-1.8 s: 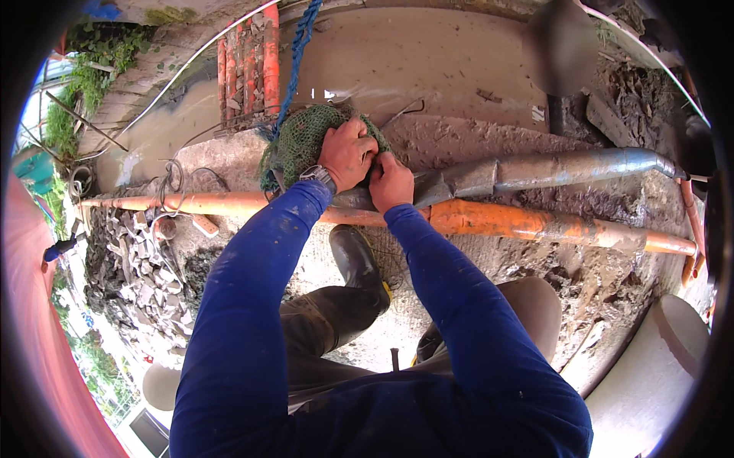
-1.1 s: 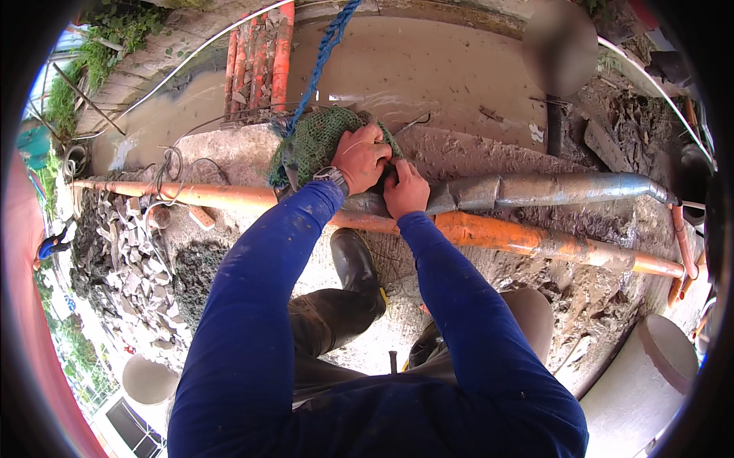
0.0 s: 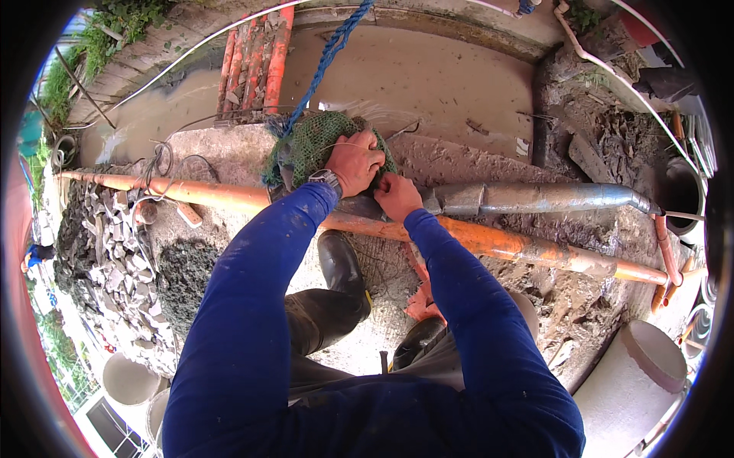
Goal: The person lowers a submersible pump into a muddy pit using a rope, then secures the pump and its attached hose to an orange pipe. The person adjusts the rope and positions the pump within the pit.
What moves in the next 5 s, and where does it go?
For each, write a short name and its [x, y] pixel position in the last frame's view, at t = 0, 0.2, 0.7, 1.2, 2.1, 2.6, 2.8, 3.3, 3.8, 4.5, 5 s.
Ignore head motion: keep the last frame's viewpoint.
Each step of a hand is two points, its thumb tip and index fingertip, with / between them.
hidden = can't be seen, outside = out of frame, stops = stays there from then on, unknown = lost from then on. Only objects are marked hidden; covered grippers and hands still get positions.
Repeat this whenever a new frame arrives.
green mesh net: [322, 140] [324, 139] [324, 138] [323, 139] [327, 139] [333, 148] [338, 147] [343, 150] stops
submersible pump: [305, 167] [307, 168] [305, 169] [295, 174] [295, 174] [295, 174] [305, 180] [302, 180] [305, 180] [305, 188] [310, 190]
left hand: [375, 168]/[378, 165] [376, 166]/[382, 161] [374, 158]/[377, 155] [366, 150]/[365, 151] [364, 144]/[367, 143] [249, 195]/[249, 195] [284, 196]/[265, 174] [285, 197]/[267, 183] [283, 193]/[282, 194] [283, 198]/[277, 204] [286, 197]/[281, 206]
right hand: [378, 192]/[386, 192] [379, 208]/[388, 210] [397, 181]/[396, 177] [382, 171]/[382, 167] [378, 154]/[376, 132] [389, 153]/[380, 139] [389, 145]/[383, 139] [378, 104]/[374, 105] [416, 102]/[420, 122] [680, 282]/[680, 288] [560, 345]/[565, 348]

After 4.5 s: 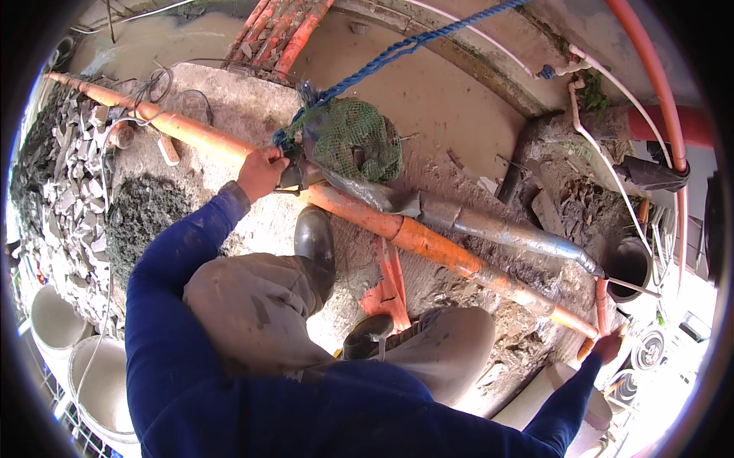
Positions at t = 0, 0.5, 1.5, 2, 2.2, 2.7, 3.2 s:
green mesh net: [353, 140] [353, 140] [353, 140] [384, 124] [403, 144] [393, 159] [386, 147]
submersible pump: [321, 158] [322, 161] [318, 164] [316, 161] [322, 159] [345, 155] [346, 156]
left hand: [286, 162]/[277, 166] [287, 162]/[278, 170] [272, 150]/[275, 168] [259, 160]/[264, 170] [257, 154]/[258, 163] [289, 127]/[286, 141] [296, 137]/[294, 154]
right hand: [616, 331]/[614, 337] [493, 366]/[496, 370] [498, 216]/[504, 206] [399, 100]/[397, 97] [462, 106]/[456, 103] [430, 166]/[441, 156] [420, 118]/[426, 116]

